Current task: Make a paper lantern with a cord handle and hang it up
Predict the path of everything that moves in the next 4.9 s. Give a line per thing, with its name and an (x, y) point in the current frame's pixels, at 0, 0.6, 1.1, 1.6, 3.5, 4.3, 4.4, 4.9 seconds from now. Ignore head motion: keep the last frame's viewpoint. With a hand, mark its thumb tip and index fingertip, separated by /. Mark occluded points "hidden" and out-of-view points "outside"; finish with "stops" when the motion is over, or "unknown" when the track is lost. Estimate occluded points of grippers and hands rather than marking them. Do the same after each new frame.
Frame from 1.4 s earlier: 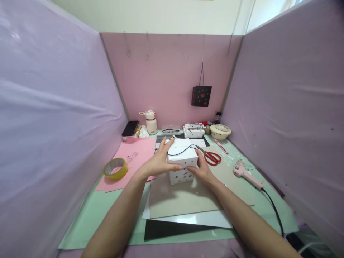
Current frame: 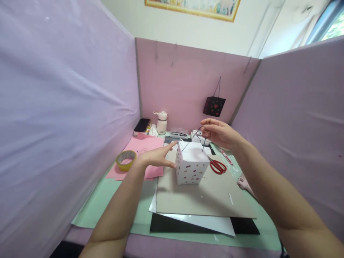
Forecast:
white paper lantern with cord handle: (191, 164) (198, 134) (199, 124) (200, 123) (175, 91) (187, 101) (190, 101) (229, 99)
left hand: (177, 168)/(177, 141) (171, 154)/(168, 135) (175, 154)/(169, 134) (196, 149)/(170, 127) (177, 99)/(160, 84) (188, 108)/(175, 95) (191, 108)/(178, 95) (223, 113)/(209, 100)
right hand: (203, 126)/(203, 124) (211, 92)/(209, 84) (211, 75)/(210, 70) (209, 65)/(209, 61) (178, 57)/(178, 55) (190, 70)/(189, 69) (195, 69)/(194, 68) (239, 61)/(239, 60)

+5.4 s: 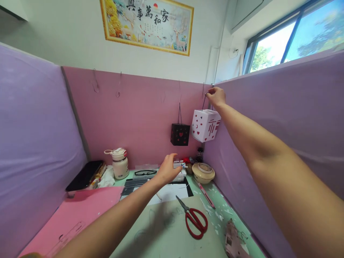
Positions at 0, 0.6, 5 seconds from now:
white paper lantern with cord handle: (205, 125) (203, 125) (205, 135)
left hand: (180, 167)/(178, 155) (197, 154)/(192, 145) unknown
right hand: (208, 95)/(207, 92) (206, 95)/(207, 93) outside

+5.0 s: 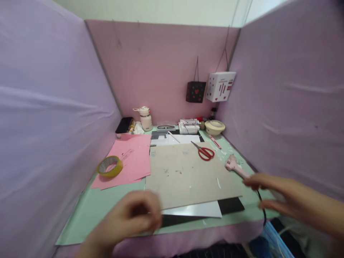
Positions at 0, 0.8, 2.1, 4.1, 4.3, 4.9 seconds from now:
clear plastic case with gray trim: (159, 136) (159, 136) (159, 136) (190, 117) (187, 119) (189, 131)
left hand: (172, 211)/(171, 216) (203, 210)/(205, 205) (142, 175)/(137, 164) (181, 112)/(181, 114) (177, 116)/(177, 118) (180, 131)/(180, 131)
right hand: (255, 198)/(243, 184) (209, 163)/(207, 159) (209, 154)/(206, 152) (203, 154)/(201, 149) (203, 152)/(202, 148) (205, 145)/(202, 145)

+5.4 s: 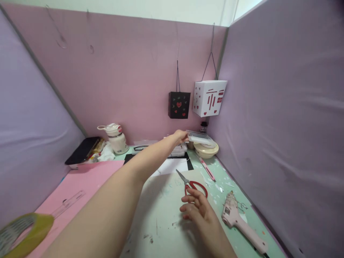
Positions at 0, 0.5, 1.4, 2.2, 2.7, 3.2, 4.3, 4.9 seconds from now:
clear plastic case with gray trim: (187, 151) (201, 140) stops
right hand: (187, 202)/(187, 191) (192, 200)/(190, 192) (193, 239)/(191, 226) outside outside (242, 197)/(235, 190) outside outside

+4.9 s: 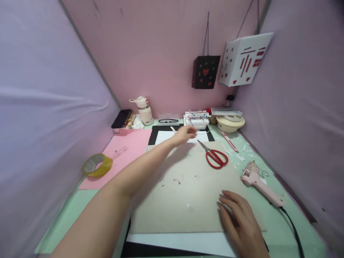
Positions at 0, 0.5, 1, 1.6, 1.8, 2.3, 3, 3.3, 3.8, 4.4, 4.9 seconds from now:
red-handled scissors: (214, 156) (214, 156) (214, 156) (214, 156) (214, 156) (188, 154) (125, 155) stops
white pen: (174, 130) hidden hidden (138, 143) stops
gray cardboard sheet: (188, 183) (188, 183) (188, 183) (188, 183) (188, 183) (188, 183) (188, 183) (188, 183) (185, 181) (179, 181) (187, 165)
right hand: (223, 210)/(220, 202) (221, 214)/(218, 206) (222, 211)/(218, 208) (231, 209)/(228, 201) (224, 182)/(223, 174) (184, 158)/(187, 154) (137, 191)/(132, 183) (244, 220)/(242, 206) (254, 225)/(254, 210) (265, 222)/(259, 208) (273, 201)/(263, 190)

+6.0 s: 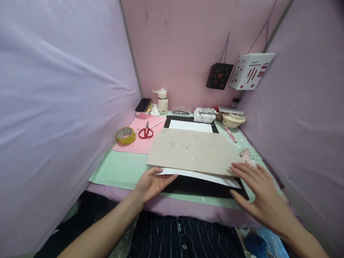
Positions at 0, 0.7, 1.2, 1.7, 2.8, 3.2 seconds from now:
gray cardboard sheet: (193, 150) (197, 148) (199, 147) (203, 148) (200, 143) (197, 143)
large white paper sheet: (196, 176) (184, 167) (182, 162) (181, 167) (181, 157) (179, 159)
black paper sheet: (196, 187) (196, 187) hidden hidden (179, 163) (179, 162)
left hand: (164, 171)/(169, 159) (149, 187)/(154, 181) unknown
right hand: (229, 186)/(227, 169) (208, 164)/(197, 156) (208, 163)/(197, 156) (208, 167)/(196, 160) (206, 159)/(197, 155) (206, 160)/(197, 158)

